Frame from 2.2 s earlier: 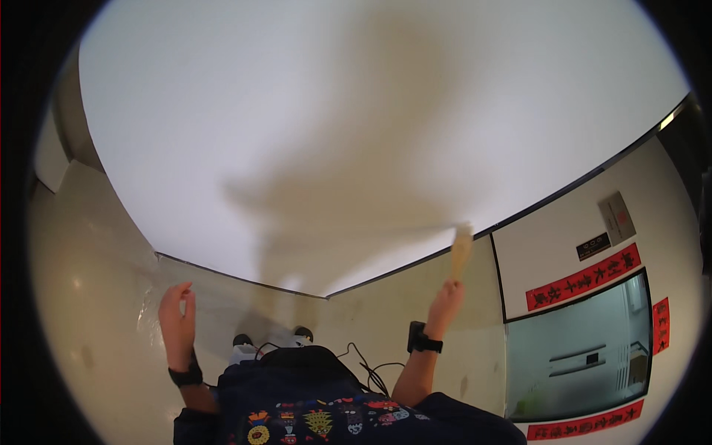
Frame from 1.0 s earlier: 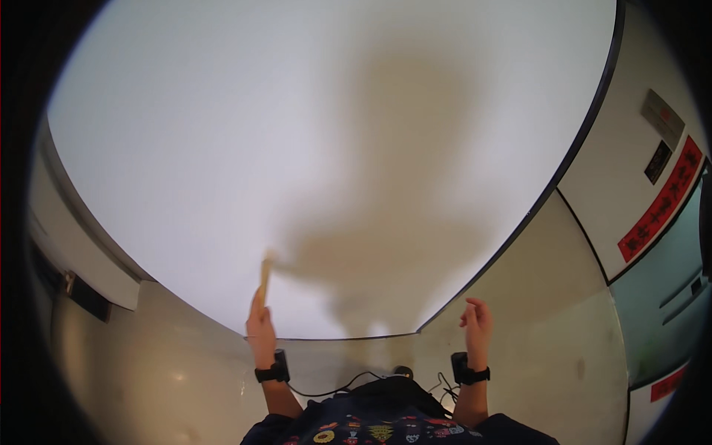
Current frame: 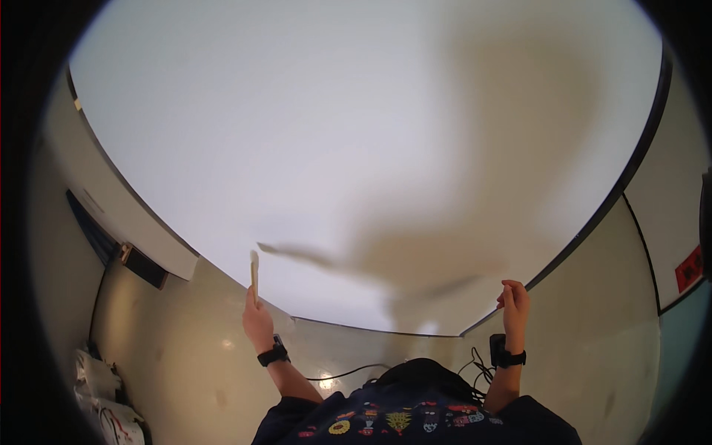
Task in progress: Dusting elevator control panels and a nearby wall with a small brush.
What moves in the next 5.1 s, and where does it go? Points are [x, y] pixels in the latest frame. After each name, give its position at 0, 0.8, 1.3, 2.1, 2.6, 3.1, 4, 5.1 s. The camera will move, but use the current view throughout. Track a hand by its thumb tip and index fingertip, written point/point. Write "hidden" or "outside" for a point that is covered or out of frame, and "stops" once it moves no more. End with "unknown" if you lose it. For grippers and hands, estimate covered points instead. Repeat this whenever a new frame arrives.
flat wooden brush with white bristles: [255, 280] [378, 329] [265, 289] [198, 266] [233, 279] [284, 286] [403, 233] [352, 259]
left hand: [266, 295]/[259, 277] [335, 312]/[336, 305] [264, 309]/[255, 299] [205, 286]/[198, 275] [226, 292]/[225, 281] [254, 328]/[258, 303] [222, 316]/[220, 301] [198, 352]/[195, 339]
right hand: [506, 283]/[502, 281] [510, 275]/[535, 263] [529, 254]/[556, 257] [548, 269]/[575, 268] [355, 292]/[368, 274] [276, 294]/[288, 279] [378, 252]/[396, 238] [374, 264]/[370, 287]

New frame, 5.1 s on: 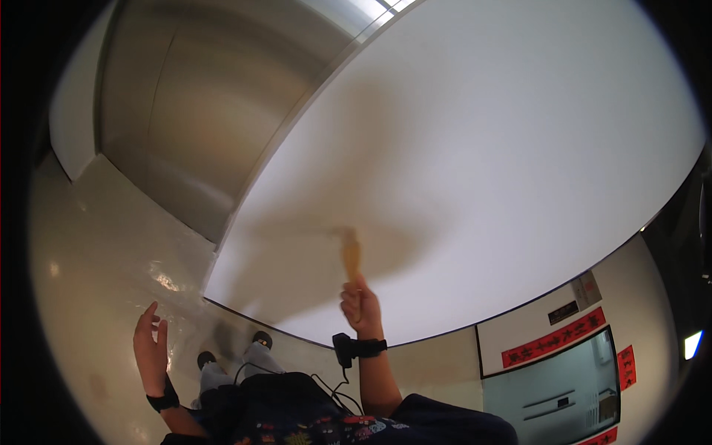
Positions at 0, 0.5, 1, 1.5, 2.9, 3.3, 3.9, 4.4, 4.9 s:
flat wooden brush with white bristles: [353, 267] [381, 274] [388, 289] [395, 302] [240, 233] [122, 204] [76, 126] hidden hidden
left hand: [160, 321]/[152, 301] [175, 331]/[166, 311] [214, 329]/[207, 310] [204, 350]/[196, 332] [119, 322]/[112, 305] [82, 334]/[76, 327] unknown
right hand: [369, 276]/[366, 290] [387, 282]/[381, 289] [389, 294]/[385, 298] [390, 298]/[389, 294] [238, 233]/[238, 233] [124, 210]/[123, 202] [79, 136]/[80, 131] unknown

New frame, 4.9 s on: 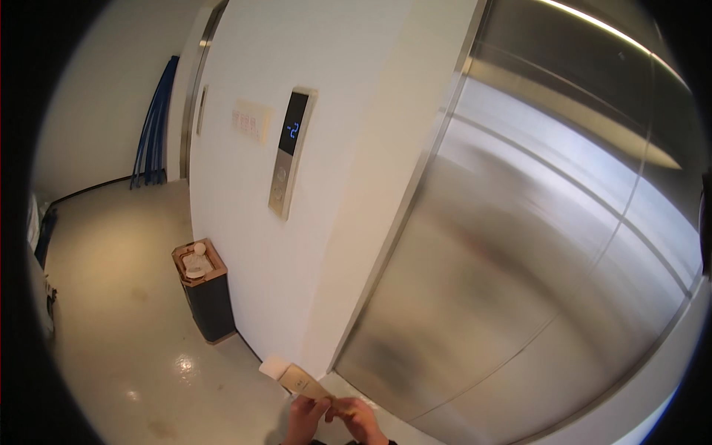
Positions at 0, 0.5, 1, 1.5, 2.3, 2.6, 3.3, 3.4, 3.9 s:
flat wooden brush with white bristles: [305, 386] [420, 233] [419, 255] [397, 275] [316, 211] [293, 226] [349, 151] [319, 164] [317, 138]
left hand: [325, 398]/[331, 397] [304, 293]/[286, 264] [317, 278]/[307, 257] [288, 286]/[288, 269] [186, 268]/[188, 262] [165, 272]/[167, 267] [196, 241]/[199, 236] [203, 233]/[206, 230] [230, 228]/[234, 226]
right hand: [357, 411]/[337, 396] [428, 264]/[422, 256] [422, 272]/[420, 270] [425, 283]/[415, 283] [311, 239]/[316, 238] [304, 234]/[303, 238] [334, 176]/[344, 177] [334, 158]/[341, 161] [320, 131]/[326, 141]

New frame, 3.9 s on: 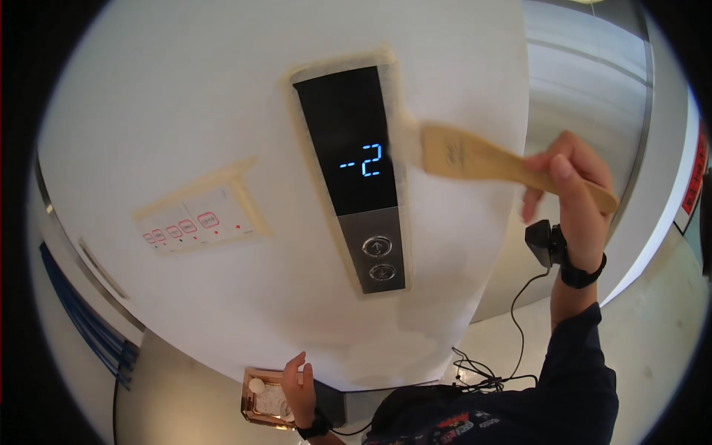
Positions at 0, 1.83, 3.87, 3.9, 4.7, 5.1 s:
flat wooden brush with white bristles: [489, 161] [336, 297] [450, 85] [423, 75] [321, 168] [274, 237]
left hand: [305, 363]/[300, 354] [262, 422]/[260, 415] [287, 419]/[285, 410] [286, 419]/[285, 410] [282, 421]/[280, 413] [279, 424]/[276, 415]
right hand: [567, 156]/[539, 161] [344, 290]/[342, 291] [541, 109]/[496, 107] [497, 75]/[463, 89] [335, 183]/[350, 193] [293, 263]/[293, 247]

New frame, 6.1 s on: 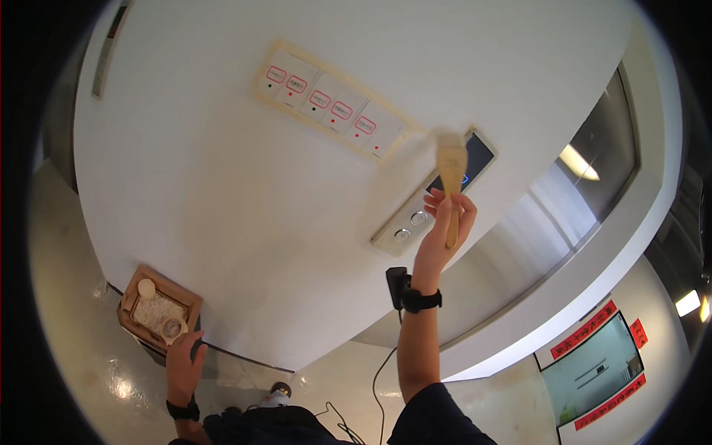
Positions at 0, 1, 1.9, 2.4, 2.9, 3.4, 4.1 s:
flat wooden brush with white bristles: [452, 181] [300, 163] [280, 164] [240, 144] [224, 180] [325, 270] [295, 343]
left hand: [202, 345]/[199, 332] [142, 374]/[132, 364] [171, 366]/[160, 356] [126, 351]/[119, 338] [88, 361]/[82, 348] [105, 366]/[99, 354] [113, 417]/[104, 403]
right hand: [446, 199]/[447, 191] [293, 184]/[293, 180] [259, 200]/[265, 192] [221, 169]/[228, 165] [216, 199]/[222, 196] [308, 276]/[310, 271] [299, 342]/[297, 338]

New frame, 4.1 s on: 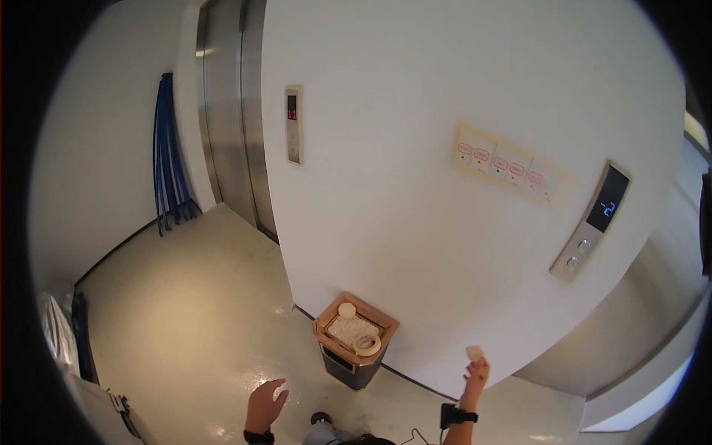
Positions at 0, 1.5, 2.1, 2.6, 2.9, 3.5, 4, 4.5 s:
flat wooden brush with white bristles: [476, 358] [194, 338] [227, 239] [242, 160] [253, 143] [254, 127] [253, 115] [239, 122]
left hand: [288, 389]/[284, 379] [199, 347]/[199, 334] [226, 241]/[228, 236] [237, 165]/[242, 161] [251, 144]/[256, 141] [248, 127]/[253, 125] [248, 113]/[253, 112] [244, 118]/[245, 118]
right hand: [480, 357]/[479, 355] [192, 339]/[194, 336] [272, 249]/[278, 247] [305, 249]/[311, 249] [296, 240]/[303, 240] [311, 238]/[318, 238] [328, 243]/[335, 243] [334, 249]/[342, 249]

